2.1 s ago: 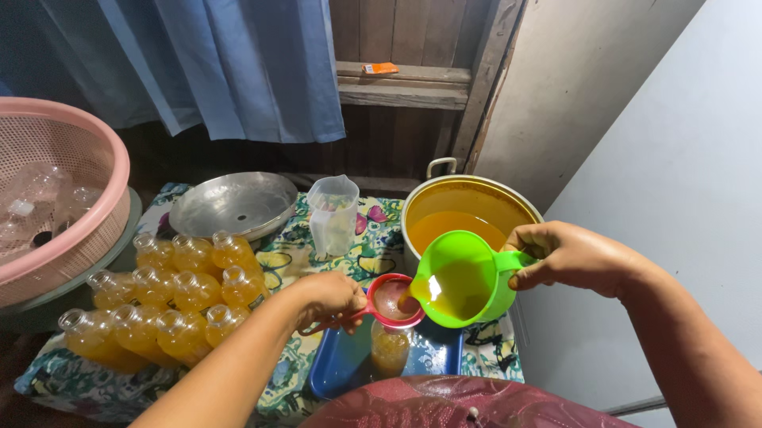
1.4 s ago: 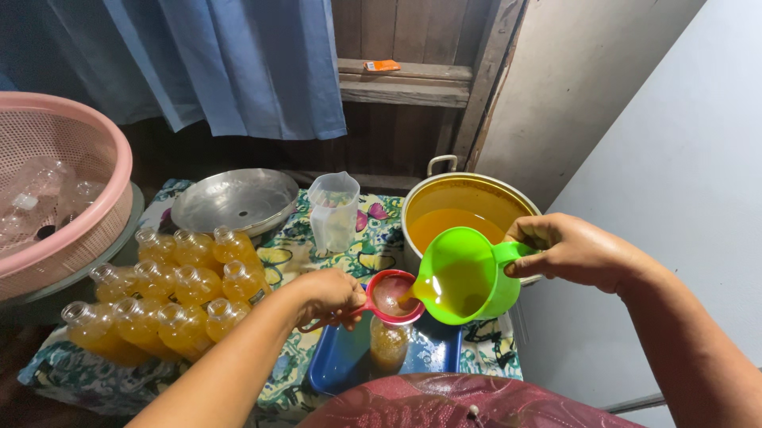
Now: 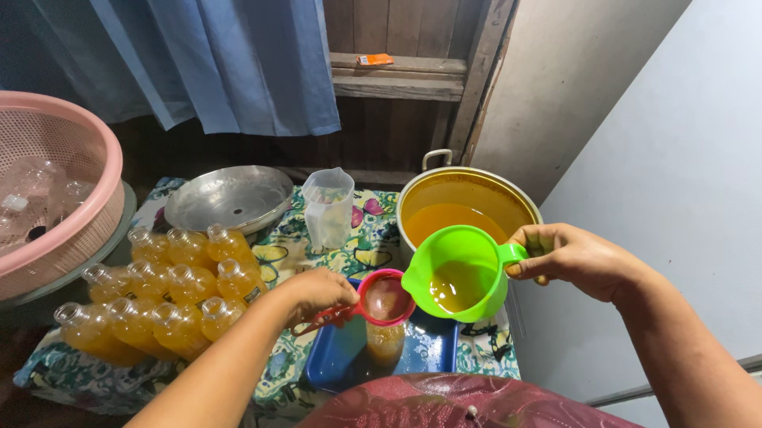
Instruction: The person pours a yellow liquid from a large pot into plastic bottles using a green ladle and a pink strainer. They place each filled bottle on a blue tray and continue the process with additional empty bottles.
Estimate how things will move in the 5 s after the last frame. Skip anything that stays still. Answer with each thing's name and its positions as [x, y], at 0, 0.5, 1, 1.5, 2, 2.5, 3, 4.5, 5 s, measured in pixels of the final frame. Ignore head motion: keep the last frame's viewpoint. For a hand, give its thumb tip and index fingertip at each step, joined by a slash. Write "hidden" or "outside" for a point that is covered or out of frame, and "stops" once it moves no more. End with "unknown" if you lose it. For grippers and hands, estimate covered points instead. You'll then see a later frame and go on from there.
green plastic ladle jug: [458, 273] [461, 265] [488, 261] [481, 272] [461, 265] [443, 245] [437, 248] [432, 233] [434, 231]
pink strainer with funnel: [385, 297] [386, 294] [381, 296] [347, 279] [347, 268] [360, 266] [367, 268] [370, 262] [371, 263]
plastic bottle of yellow liquid: [383, 344] [383, 344] [380, 335] [356, 319] [356, 312] stops
left hand: [355, 299]/[354, 303] [384, 401]/[363, 394] [398, 344]/[373, 312] [368, 330]/[345, 300] [353, 370]/[333, 358] [336, 262]/[314, 255] [342, 276]/[336, 286] [345, 267]/[340, 278] [344, 268]/[339, 279]
right hand: [512, 272]/[510, 263] [516, 264]/[516, 255] [553, 261]/[552, 255] [545, 273]/[545, 267] [519, 262]/[517, 256] [488, 238]/[493, 231] [473, 241]/[479, 235] [454, 222]/[468, 208] [457, 220]/[477, 207]

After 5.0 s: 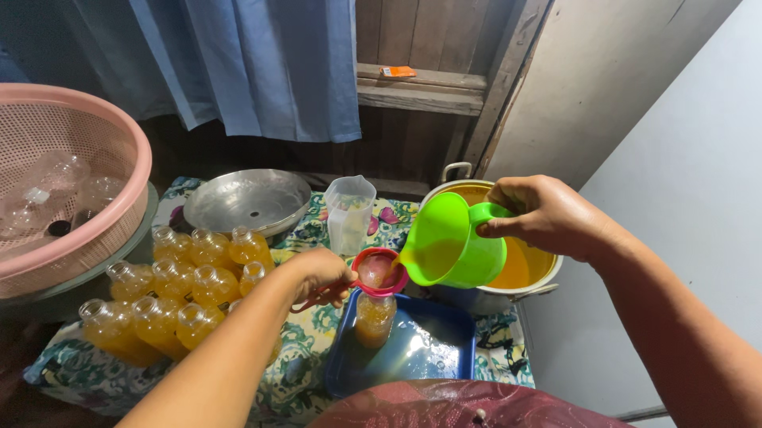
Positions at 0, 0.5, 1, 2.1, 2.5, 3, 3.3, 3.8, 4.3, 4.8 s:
green plastic ladle jug: [454, 243] [454, 242] [451, 243] [444, 241] [438, 237] [423, 239] [410, 238] [471, 204] [492, 259] [477, 270]
right hand: [479, 233]/[497, 221] [476, 232]/[489, 216] [467, 231]/[478, 212] [458, 230]/[456, 200] [454, 227]/[447, 201] [439, 231]/[431, 209] [431, 241]/[417, 224] [506, 196]/[508, 195] [491, 269]/[500, 259] [474, 270]/[479, 272]

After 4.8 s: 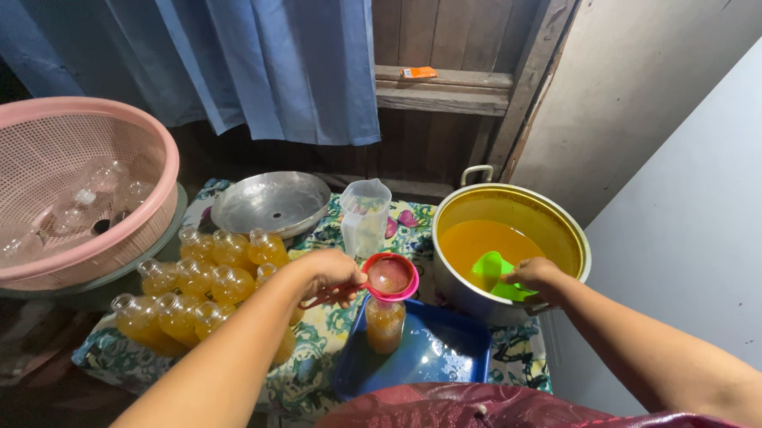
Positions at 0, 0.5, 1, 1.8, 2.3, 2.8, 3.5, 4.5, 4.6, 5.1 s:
green plastic ladle jug: [502, 276] [501, 226] [481, 238] [482, 253] [479, 252] stops
pink strainer with funnel: [389, 276] [392, 275] [406, 267] [415, 260] stops
left hand: [364, 276]/[358, 289] [369, 275]/[363, 287] [383, 266]/[377, 281] [392, 260]/[387, 274] stops
right hand: [499, 276]/[505, 278] [533, 232]/[538, 231] [537, 229]/[538, 230] [517, 249]/[531, 241] [510, 247]/[525, 235] [509, 248]/[525, 235] [507, 247]/[525, 234] [502, 249]/[522, 233] stops

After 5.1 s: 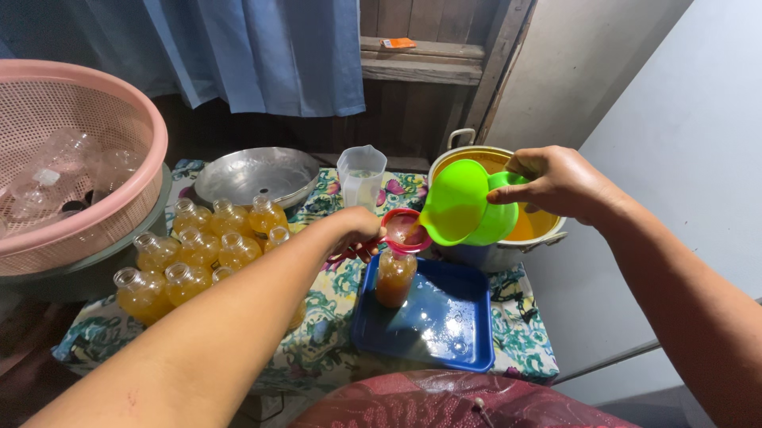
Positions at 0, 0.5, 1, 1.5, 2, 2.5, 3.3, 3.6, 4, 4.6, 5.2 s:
green plastic ladle jug: [469, 203] [468, 205] [464, 205] [462, 207] [461, 205] [457, 206] [498, 233] [479, 253] [443, 297] [455, 300] [455, 300]
pink strainer with funnel: [405, 229] [405, 231] [404, 230] [404, 230] [404, 229] [404, 230] [412, 224] [412, 218] [411, 222] [392, 238] [448, 232]
left hand: [383, 230]/[380, 244] [383, 230]/[380, 244] [383, 230]/[380, 245] [383, 230]/[380, 244] [383, 229]/[381, 244] [384, 230]/[381, 244] [387, 222]/[385, 234] [383, 216]/[383, 229] [381, 227]/[380, 239] [373, 243]/[359, 254] [445, 173]/[417, 108]
right hand: [491, 202]/[505, 187] [487, 204]/[504, 188] [484, 205]/[501, 189] [482, 205]/[496, 187] [482, 205]/[500, 186] [479, 206]/[496, 188] [534, 236]/[536, 242] [506, 265]/[502, 268] [459, 298]/[461, 302] [464, 259]/[481, 236] [456, 191]/[488, 129]

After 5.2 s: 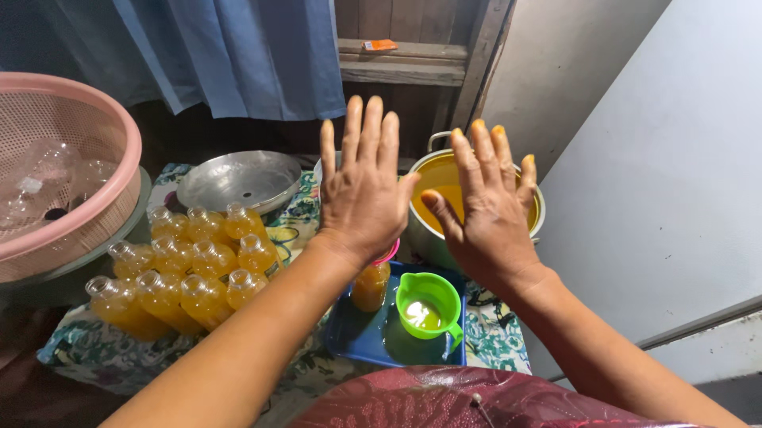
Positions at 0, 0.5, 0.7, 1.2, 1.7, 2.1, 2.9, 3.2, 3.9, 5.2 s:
pink strainer with funnel: [386, 252] [386, 252] [386, 252] [386, 252] [386, 252] [388, 236] [373, 193] [345, 170] [330, 250] [387, 284]
plastic bottle of yellow liquid: [370, 287] [370, 287] [370, 287] [370, 287] [370, 287] [370, 287] [370, 287] [370, 284] [310, 234] [288, 243]
left hand: [418, 178]/[387, 114] [433, 154]/[395, 79] [430, 157]/[395, 87] [420, 169]/[383, 102] [365, 281]/[342, 225] [378, 276]/[368, 214] [360, 238]/[338, 185] [354, 228]/[332, 173] [366, 313]/[364, 254] [395, 326]/[388, 268]
right hand: [427, 196]/[458, 135] [433, 163]/[472, 93] [430, 165]/[469, 97] [424, 174]/[458, 106] [424, 244]/[433, 215] [417, 281]/[421, 261] [368, 272]/[368, 243] [369, 276]/[369, 258] [319, 227]/[323, 210] [454, 320]/[469, 308]

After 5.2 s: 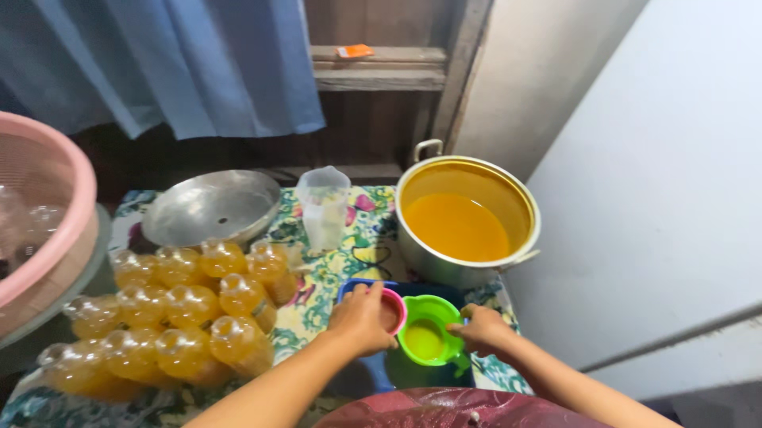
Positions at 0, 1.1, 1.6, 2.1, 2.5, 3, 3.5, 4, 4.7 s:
pink strainer with funnel: [387, 311] [420, 327] stops
empty clear plastic bottle: outside outside outside outside outside outside [66, 220] outside [305, 211]
left hand: [393, 345]/[381, 283] [394, 313]/[382, 266] [325, 240]/[281, 188] [214, 203]/[157, 141] [129, 191]/[71, 137] [104, 235]/[81, 186] [118, 234]/[106, 194] [43, 160]/outside [338, 235]/[319, 202]
right hand: [451, 328]/[464, 314] [403, 309]/[414, 265] [334, 242]/[350, 177] [218, 201]/[231, 130] [125, 189]/[138, 123] [142, 220]/[145, 163] [160, 240]/[155, 185] [172, 210]/[191, 173] [347, 195]/[364, 177]

